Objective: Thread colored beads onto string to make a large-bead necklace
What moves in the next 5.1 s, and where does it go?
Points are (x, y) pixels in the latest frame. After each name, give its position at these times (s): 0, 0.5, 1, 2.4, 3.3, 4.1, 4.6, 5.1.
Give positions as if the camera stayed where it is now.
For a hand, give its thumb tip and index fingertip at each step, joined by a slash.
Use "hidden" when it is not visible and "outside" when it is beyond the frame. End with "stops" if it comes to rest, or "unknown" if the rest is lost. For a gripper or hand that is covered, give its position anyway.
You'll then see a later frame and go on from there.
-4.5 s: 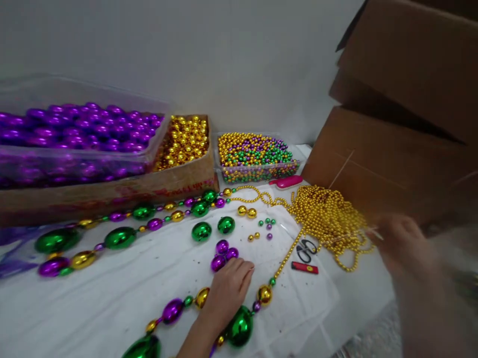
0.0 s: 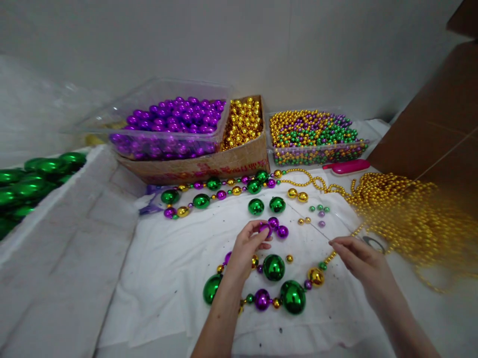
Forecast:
long beading needle: (310, 223) (299, 251) (299, 251) (303, 246) (297, 214) (332, 228) (337, 225) (340, 224)
medium purple bead: (264, 230) (261, 224) (263, 225) (279, 231) (324, 236) (323, 252) stops
left hand: (269, 230)/(268, 224) (257, 222)/(263, 222) (259, 224)/(264, 223) (275, 232)/(276, 228) (305, 213)/(318, 214) (303, 223)/(308, 224) (298, 216)/(301, 215) (313, 210)/(318, 209)
right hand: (333, 245)/(331, 246) (329, 277)/(324, 278) (326, 277)/(322, 276) (320, 258)/(318, 260) (320, 229)/(315, 227) (343, 239)/(338, 241) (356, 250)/(349, 246) (359, 248)/(352, 244)

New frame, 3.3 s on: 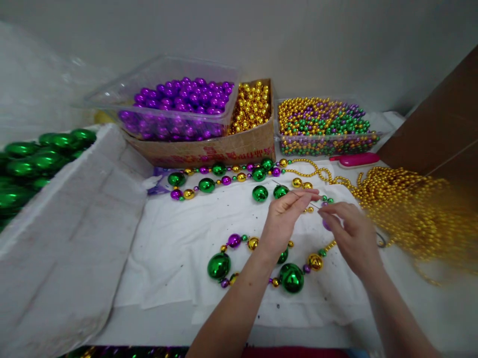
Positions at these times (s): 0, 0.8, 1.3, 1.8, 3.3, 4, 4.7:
long beading needle: (302, 199) (336, 216) (341, 214) (344, 213) (327, 229) (341, 216) (338, 217)
medium purple bead: (327, 223) (324, 239) stops
small gold bead: hidden hidden hidden hidden (284, 210) (299, 215) (311, 220)
small green bead: (316, 198) (316, 198) (316, 198) hidden (288, 205) (351, 232) (349, 232)
left hand: (311, 198)/(323, 200) (306, 211)/(311, 212) (302, 204)/(305, 203) (317, 200)/(322, 198) (288, 202)/(295, 204) (312, 225)/(313, 226) (285, 194)/(286, 196)
right hand: (324, 215)/(319, 214) (345, 227)/(340, 229) (357, 238)/(351, 235) (361, 236)/(354, 233) (348, 253)/(341, 254) (355, 240)/(352, 240) (353, 241)/(349, 242)

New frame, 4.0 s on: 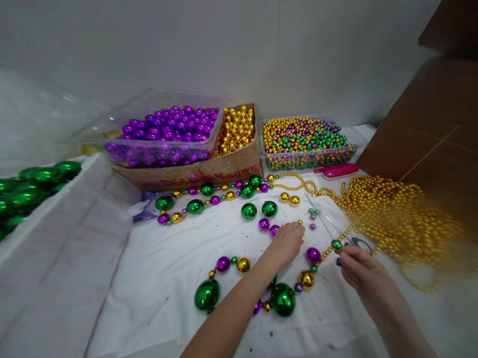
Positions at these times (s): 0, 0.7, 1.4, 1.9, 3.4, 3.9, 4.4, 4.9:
long beading needle: (326, 230) (323, 230) (315, 229) (314, 230) (299, 240) (306, 243) (324, 227) (324, 226)
small gold bead: (286, 233) (300, 236) stops
small green bead: (336, 245) (335, 245) (328, 247) (328, 249) (314, 258) (315, 255) (333, 252) (333, 249)
medium gold bead: (285, 197) (285, 197) (285, 197) (283, 194) (278, 214) (298, 229) (327, 238) (327, 236)
left hand: (301, 240)/(303, 241) (272, 211)/(273, 213) (278, 203)/(278, 195) (286, 198)/(287, 193) (273, 210)/(277, 206) (294, 226)/(300, 220) (307, 212)/(317, 211) (311, 217)/(319, 216)
right hand: (340, 254)/(338, 254) (339, 255)/(337, 255) (332, 256)/(329, 256) (333, 259)/(330, 259) (321, 267)/(318, 267) (321, 265)/(317, 263) (336, 261)/(333, 265) (337, 259)/(335, 264)

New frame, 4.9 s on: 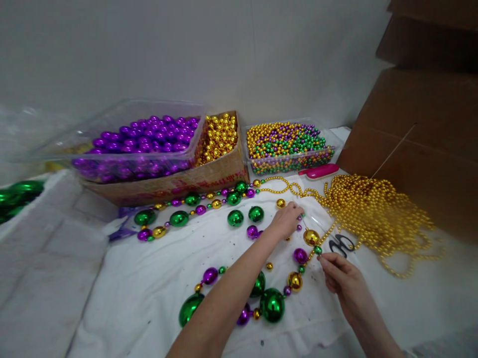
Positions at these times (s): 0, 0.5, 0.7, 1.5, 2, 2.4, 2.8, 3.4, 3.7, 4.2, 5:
long beading needle: (308, 228) (303, 235) (289, 239) (288, 242) (273, 238) (260, 227) (269, 230) (278, 230) (275, 242) (273, 245) (272, 246)
small green bead: (317, 250) (315, 255) (306, 261) (304, 263) (285, 252) (278, 259) (279, 261) (280, 265) stops
medium gold bead: (311, 238) (307, 243) (296, 250) (294, 254) (272, 245) (265, 255) (269, 273) stops
small purple bead: (300, 217) (278, 212) (267, 215) (265, 216) (266, 233) (266, 243) hidden hidden hidden hidden hidden
large green bead: (256, 214) (256, 214) (256, 214) (256, 214) (256, 214) (256, 214) (256, 214) (259, 212) (250, 219) stops
left hand: (297, 220)/(305, 218) (279, 212)/(282, 210) (267, 214)/(271, 211) (264, 218)/(266, 216) (265, 228)/(269, 226) (263, 226)/(269, 226) (258, 221)/(266, 218) (265, 210)/(261, 207) (248, 216)/(248, 216) (248, 221)/(246, 214) (247, 222)/(245, 216)
right hand: (321, 259)/(320, 264) (318, 264)/(317, 268) (310, 269)/(309, 273) (308, 271)/(308, 275) (287, 259)/(291, 257) (287, 255)/(285, 239) (281, 240)/(282, 244) (294, 251)/(292, 253) (294, 265)/(290, 263) (292, 270)/(289, 267) (292, 272)/(289, 269)

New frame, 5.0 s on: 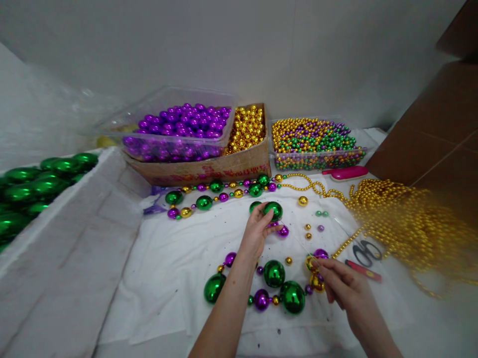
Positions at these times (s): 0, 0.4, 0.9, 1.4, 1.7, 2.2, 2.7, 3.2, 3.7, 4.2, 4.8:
long beading needle: (297, 239) (297, 237) (300, 236) (308, 205) (308, 203) (310, 199) (295, 180) (281, 195) (288, 198) (297, 199) (302, 169)
medium purple bead: (320, 256) (320, 256) (320, 256) (320, 256) (320, 256) (320, 256) (320, 256) (320, 256) (320, 256) (320, 256) (311, 252)
medium gold bead: (312, 264) (312, 264) (312, 264) (312, 264) (312, 264) (312, 264) (312, 264) (312, 264) (312, 264) (312, 264) (306, 249)
large green bead: (273, 212) (278, 215) (285, 216) (289, 186) (289, 184) (291, 178) (270, 160) (257, 173) (265, 177) (274, 181) (268, 150)
left hand: (274, 211)/(270, 206) (281, 217)/(274, 204) (291, 220)/(280, 204) (298, 192)/(287, 176) (297, 189)/(286, 173) (301, 185)/(289, 168) (281, 167)/(269, 146) (266, 178)/(257, 158) (275, 183)/(264, 163) (282, 182)/(273, 171) (263, 143)/(265, 143)
right hand: (318, 267)/(312, 264) (313, 261)/(307, 260) (316, 254)/(310, 253) (321, 224)/(316, 224) (324, 222)/(320, 223) (325, 214)/(320, 215) (314, 201)/(308, 199) (301, 212)/(295, 209) (307, 216)/(302, 212) (317, 217)/(311, 214) (324, 183)/(319, 187)

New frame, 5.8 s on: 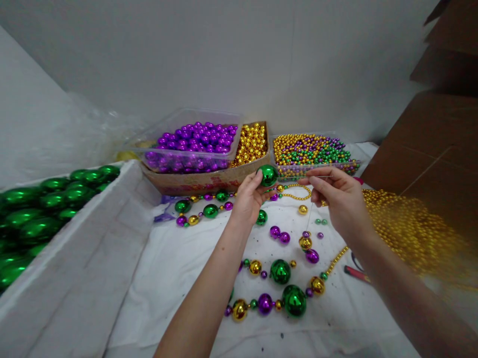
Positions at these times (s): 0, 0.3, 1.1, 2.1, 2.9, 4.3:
long beading needle: (291, 177) (291, 191) (290, 221) (274, 227) (281, 186) hidden
medium purple bead: (312, 257) (304, 250) (308, 246) stops
medium gold bead: (305, 243) (293, 244) (303, 251) stops
small purple bead: (306, 235) (295, 237) (298, 261) stops
large green bead: (267, 176) (270, 193) (264, 218) (263, 223) (321, 263) (321, 263)
left hand: (263, 174)/(265, 174) (263, 189)/(268, 189) (256, 213)/(264, 214) (257, 218)/(263, 219) (285, 187)/(295, 187) (238, 266)/(244, 249)
right hand: (311, 178)/(309, 176) (314, 194)/(305, 192) (320, 237)/(305, 230) (285, 234)/(271, 234) (304, 223)/(300, 231) (384, 232)/(379, 232)

